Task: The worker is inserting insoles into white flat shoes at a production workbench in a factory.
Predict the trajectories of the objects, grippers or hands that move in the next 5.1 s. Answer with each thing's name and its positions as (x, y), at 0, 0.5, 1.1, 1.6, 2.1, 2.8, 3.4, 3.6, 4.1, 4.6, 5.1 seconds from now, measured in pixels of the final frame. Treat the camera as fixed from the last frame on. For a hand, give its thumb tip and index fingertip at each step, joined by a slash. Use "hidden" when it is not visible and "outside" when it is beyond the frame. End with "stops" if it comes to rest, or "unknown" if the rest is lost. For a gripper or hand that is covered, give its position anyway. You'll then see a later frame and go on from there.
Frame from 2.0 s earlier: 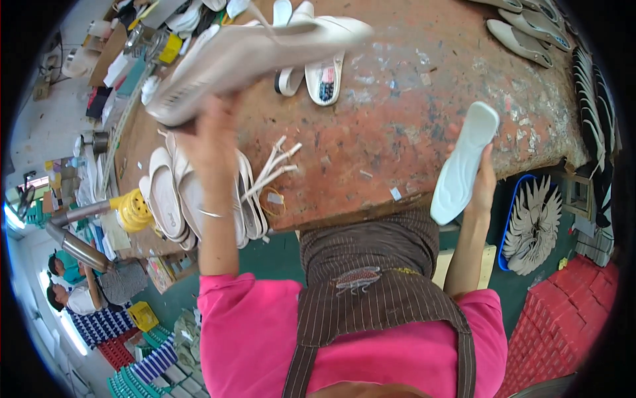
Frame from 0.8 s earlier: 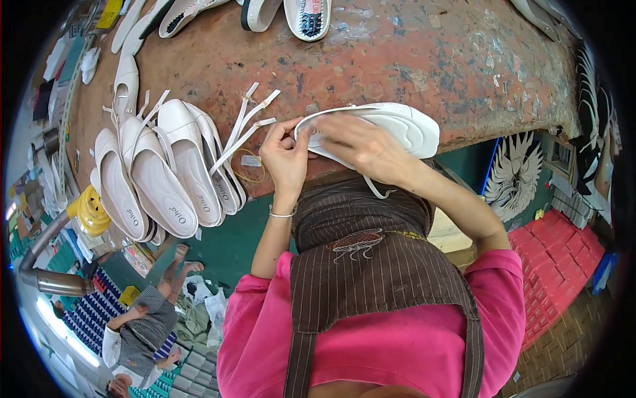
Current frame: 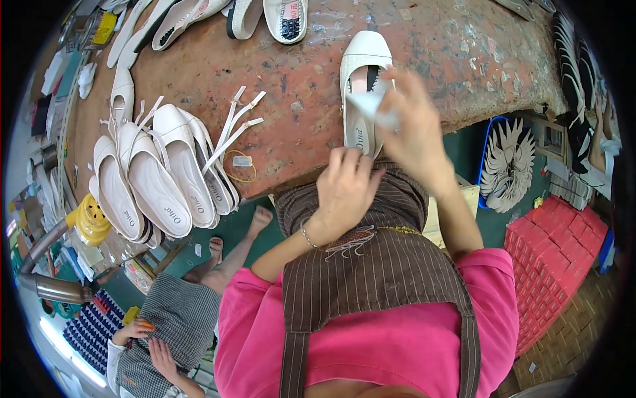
white flat shoe with strap: (364, 92) (370, 86) (370, 78) (359, 71) (124, 189) (133, 123) stops
white insole: (366, 111) (363, 106) (362, 99) (358, 85) (124, 198) hidden hidden hidden (139, 118) stops
white flat shoe with strap: (145, 30) (145, 30) (145, 30) (145, 30) (145, 30) outside (330, 118) (334, 118) (331, 122) (336, 124) (338, 121)
white insole: outside outside outside outside outside outside (473, 12) (400, 69) (339, 123) (340, 126) (341, 121)
left hand: (379, 172)/(369, 161) (373, 175)/(371, 141) (376, 162)/(373, 137) (373, 129)/(367, 110) (139, 216)/(135, 218) (167, 11)/(165, 8) (310, 116)/(313, 108) (287, 130)/(299, 104) (292, 149)/(271, 136) (288, 142)/(276, 139) (275, 141)/(273, 141)
right hand: (381, 118)/(377, 81) (369, 108)/(367, 75) (363, 84)/(360, 62) (364, 75)/(350, 67) outside outside outside (411, 89)/(410, 51) (320, 142)/(305, 133) (320, 142)/(302, 133) (329, 147)/(313, 140)

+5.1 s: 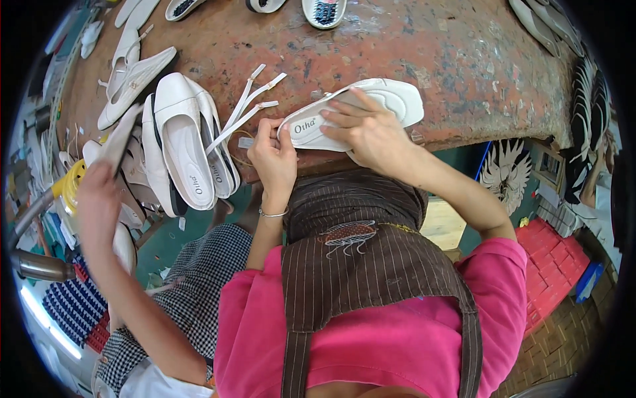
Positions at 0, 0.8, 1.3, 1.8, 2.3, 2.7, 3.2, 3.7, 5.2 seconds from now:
white flat shoe with strap: (350, 116) (364, 75) (364, 73) (363, 67) (367, 62) (178, 84) (184, 140) stops
white insole: (353, 116) (360, 95) (360, 93) (360, 87) (366, 83) (184, 109) (188, 160) stops
white flat shoe with strap: (184, 7) (184, 7) (184, 7) (184, 7) (184, 7) (184, 7) (184, 7) outside (348, 117)
white insole: (135, 22) (135, 22) (135, 22) (135, 22) (135, 22) (135, 22) (136, 19) outside (368, 122)
left hand: (284, 128)/(281, 127) (371, 170)/(373, 141) (372, 164)/(373, 141) (372, 160)/(376, 138) (391, 147)/(382, 125) (189, 191)/(178, 202) (136, 39)/(127, 22) outside (290, 138)/(273, 113)
right hand: (340, 142)/(324, 132) (370, 104)/(360, 84) (361, 74)/(363, 60) (365, 72)/(362, 53) (366, 73)/(363, 65) (441, 32)/(425, 13) (373, 40)/(356, 29) (409, 21)/outside (346, 132)/(334, 121)

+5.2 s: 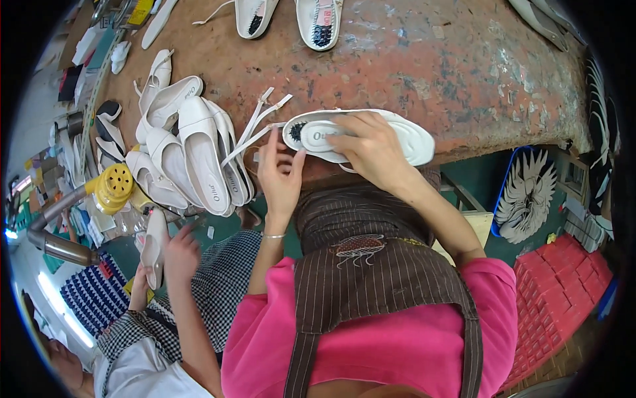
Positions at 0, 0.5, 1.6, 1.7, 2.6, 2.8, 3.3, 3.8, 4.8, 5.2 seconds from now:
white flat shoe with strap: (353, 134) (348, 139) (367, 98) (364, 98) (363, 98) (366, 86) (350, 53) hidden hidden hidden
white insole: (366, 138) (353, 140) (367, 125) (363, 120) (368, 117) (368, 102) hidden hidden hidden hidden
open cardboard box: hidden hidden hidden hidden hidden hidden (443, 325) (443, 325) (435, 328) (422, 331)
left hand: (298, 154)/(281, 131) (299, 132)/(295, 129) (374, 194)/(373, 165) (374, 192)/(372, 162) (373, 183)/(373, 168) (374, 174)/(372, 161) (364, 112)/(357, 88) (443, 86)/(458, 58) (451, 297)/(448, 302) (411, 306)/(415, 310)
right hand: (348, 149)/(335, 138) (326, 154)/(310, 141) (368, 140)/(365, 121) (366, 130)/(362, 112) (361, 111)/(368, 82) (363, 94)/(368, 69) (363, 106)/(356, 93) (400, 273)/(408, 289) (400, 320)/(406, 322) (444, 286)/(428, 282)

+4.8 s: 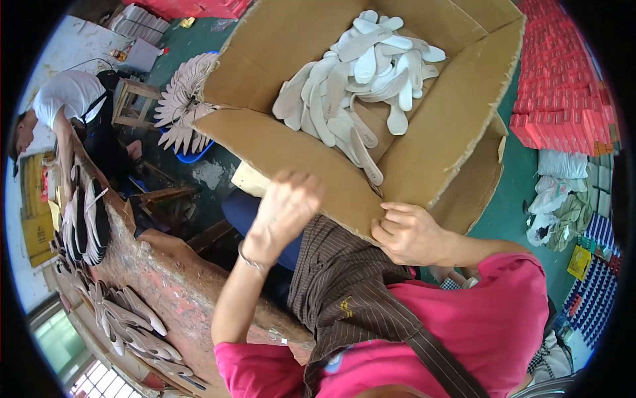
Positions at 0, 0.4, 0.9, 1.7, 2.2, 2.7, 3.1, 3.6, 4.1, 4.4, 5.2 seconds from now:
white flat shoe with strap: hidden hidden hidden hidden outside outside outside (328, 392) stops
white insole: hidden hidden hidden hidden hidden hidden outside (332, 391) stops
white flat shoe with strap: outside outside outside outside outside outside outside outside outside (292, 382) (314, 343)
open cardboard box: (363, 109) (384, 130) (378, 130) (353, 81) hidden hidden hidden hidden hidden hidden hidden
white insole: hidden hidden hidden (372, 74) (264, 333) (213, 330) (286, 331) (284, 339) (249, 365) (243, 349) (313, 337)
white insole: hidden hidden hidden (357, 50) (267, 371) (249, 357) (246, 374) stops
white insole: hidden hidden hidden (351, 19) (220, 356) (243, 396) stops
left hand: (306, 202)/(314, 187) (355, 252)/(358, 232) (354, 260)/(355, 236) (307, 257)/(296, 241) (253, 369)/(244, 349) (230, 349)/(237, 349) outside outside outside (312, 388)/(301, 387) (336, 358)/(336, 363)
right hand: (380, 245)/(379, 230) (321, 141)/(345, 125) (314, 119)/(329, 98) (384, 48)/(378, 37) (244, 336)/(234, 332) (184, 323)/(180, 322) (268, 340)/(245, 336) (294, 333)/(292, 351) (224, 366)/(245, 366) (222, 349)/(233, 345) (330, 357)/(329, 359)

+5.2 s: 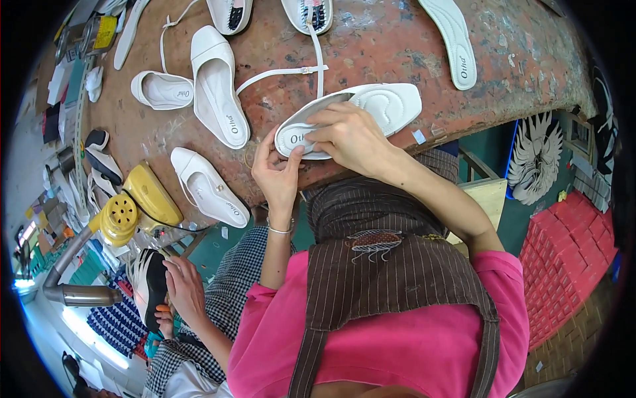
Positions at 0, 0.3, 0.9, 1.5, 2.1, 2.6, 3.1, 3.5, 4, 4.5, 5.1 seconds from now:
white flat shoe with strap: (343, 119) (347, 122) (376, 100) (364, 87) (367, 86) (362, 84) (361, 94) (165, 147) (159, 155) stops
white flat shoe with strap: (308, 12) (308, 12) (308, 12) (308, 12) (308, 12) (308, 12) (308, 12) (308, 12) outside (361, 124) (351, 126)
white insole: (350, 121) (355, 123) (374, 105) (365, 109) (367, 105) (362, 104) (364, 116) (173, 159) (165, 163) stops
white insole: (452, 38) (452, 38) (452, 38) (452, 38) (452, 38) (452, 38) (452, 38) (447, 33) (520, 124) (454, 115) (356, 125)
left hand: (300, 143)/(281, 126) (288, 132)/(284, 128) (353, 159)/(343, 165) (391, 182)/(391, 159) (389, 181)/(389, 162) (390, 175)/(390, 157) (383, 160)/(373, 157) (196, 182)/(190, 186) outside (290, 119)/(265, 87) (312, 143)/(286, 120)
right hand: (321, 146)/(314, 139) (321, 150)/(314, 141) (395, 55)/(392, 31) (368, 103)/(357, 69) (358, 104)/(358, 66) (356, 88)/(359, 68) (370, 112)/(355, 98) (447, 45)/(466, 9) (527, 145)/(521, 120) (456, 137)/(449, 105) (334, 140)/(324, 131)

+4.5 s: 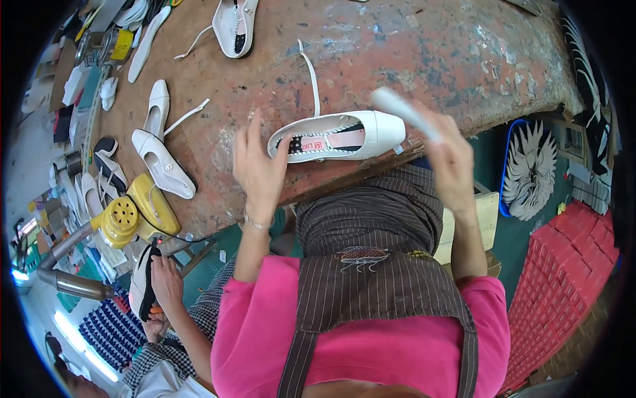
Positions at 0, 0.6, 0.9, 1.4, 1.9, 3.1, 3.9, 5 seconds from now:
white flat shoe with strap: (336, 137) (330, 140) (331, 144) (332, 139) (348, 104) (348, 96) (155, 177) (173, 179)
white flat shoe with strap: (235, 24) (235, 24) (235, 24) (235, 24) (235, 24) (235, 24) (235, 24) (325, 141)
white insole: (409, 114) (332, 140) (333, 144) (334, 141) (354, 138) (348, 116) (159, 182) (179, 183)
white insole: outside outside outside outside outside outside outside (365, 132)
left hand: (278, 139)/(256, 109) (299, 161)/(276, 141) (283, 143)/(280, 142) (274, 141)/(276, 147) (371, 191)/(368, 169) (373, 182)/(372, 163) (185, 183)/(177, 184) (281, 159)/(258, 143)
right hand: (422, 140)/(416, 113) (318, 158)/(308, 149) (320, 163)/(310, 152) (337, 159)/(326, 149) (361, 161)/(357, 145) (346, 102)/(350, 81) outside (350, 150)/(339, 119)

